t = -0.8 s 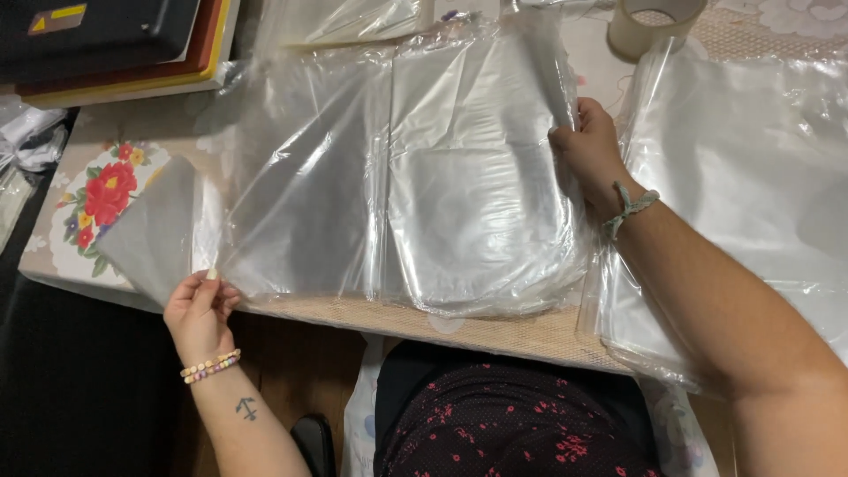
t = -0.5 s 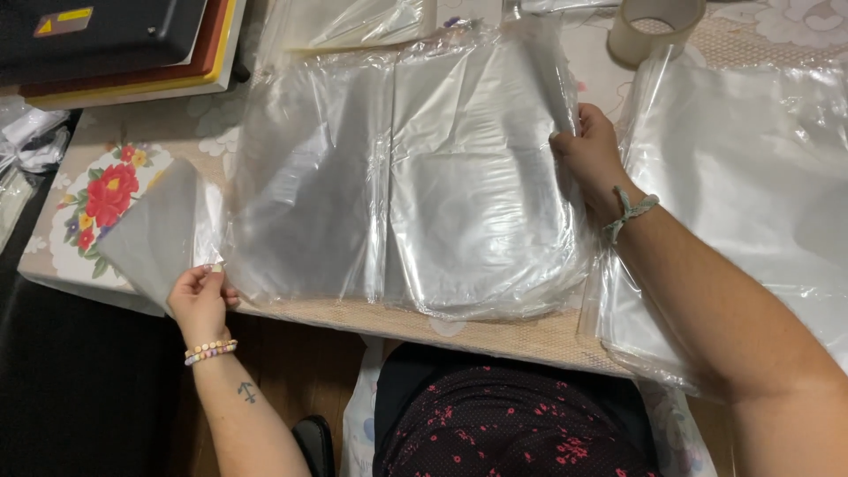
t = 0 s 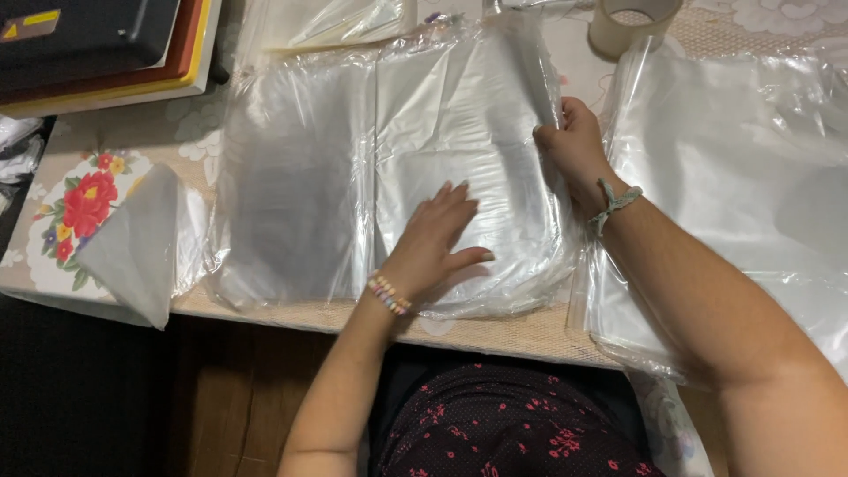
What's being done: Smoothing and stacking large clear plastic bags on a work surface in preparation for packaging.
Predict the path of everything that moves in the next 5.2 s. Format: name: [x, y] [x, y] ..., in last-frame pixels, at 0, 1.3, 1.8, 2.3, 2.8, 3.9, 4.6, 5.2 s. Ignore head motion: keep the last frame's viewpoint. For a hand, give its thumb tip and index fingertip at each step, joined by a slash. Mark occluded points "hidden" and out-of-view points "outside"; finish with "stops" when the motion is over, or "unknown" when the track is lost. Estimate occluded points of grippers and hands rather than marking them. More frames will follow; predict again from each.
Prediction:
large clear plastic bag: [466, 170] [466, 170] [468, 172] [303, 178] [296, 182] [298, 179] hidden hidden
large clear plastic bag: hidden hidden hidden [467, 172] [467, 172] [469, 172] [299, 176] [294, 179]
left hand: [497, 255]/[478, 204] [522, 291]/[525, 231] [506, 258]/[501, 258] [257, 232]/[235, 213] [272, 240]/[243, 219] [480, 237]/[489, 227] [239, 276]/[236, 263] [231, 252]/[193, 235]
right hand: [538, 142]/[541, 111] [533, 129]/[545, 97] [542, 129]/[546, 98] [534, 136]/[544, 100] [535, 138]/[547, 100] [540, 136]/[546, 102] [548, 130]/[546, 102] [550, 128]/[551, 100]

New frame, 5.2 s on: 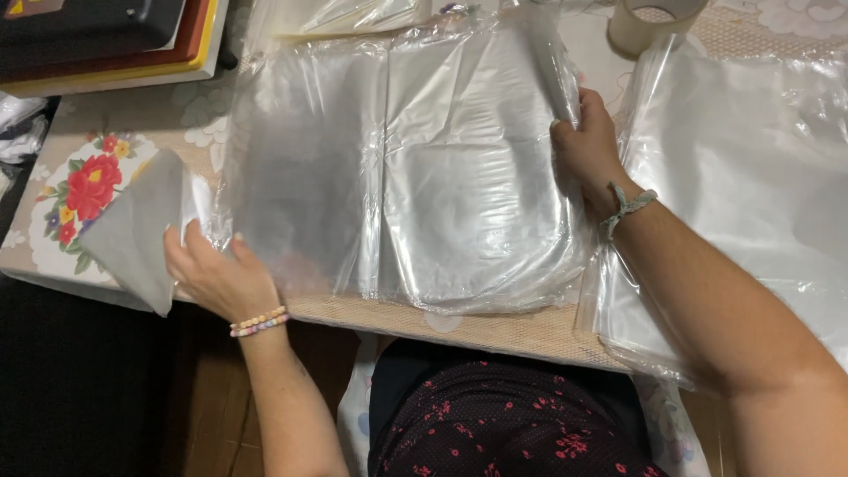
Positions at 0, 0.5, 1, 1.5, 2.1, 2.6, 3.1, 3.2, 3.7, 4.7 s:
large clear plastic bag: [478, 168] [478, 168] [478, 168] [478, 168] [476, 165] [613, 189] [760, 234] [749, 226] stops
left hand: [234, 242]/[196, 223] [533, 261]/[527, 208] [508, 229]/[547, 214] [526, 293]/[538, 258] [510, 245]/[516, 237] [609, 293]/[626, 266] [661, 363]/[692, 329] [621, 341]/[634, 319] [486, 278]/[484, 246] [517, 270]/[503, 217]
right hand: [564, 126]/[565, 97] [556, 133]/[560, 100] [561, 128]/[559, 98] [540, 130]/[577, 60] [529, 235]/[520, 233] [582, 88]/[555, 57] [658, 92]/[639, 38] [594, 211]/[565, 174] [543, 271]/[505, 247] [522, 203]/[518, 204]

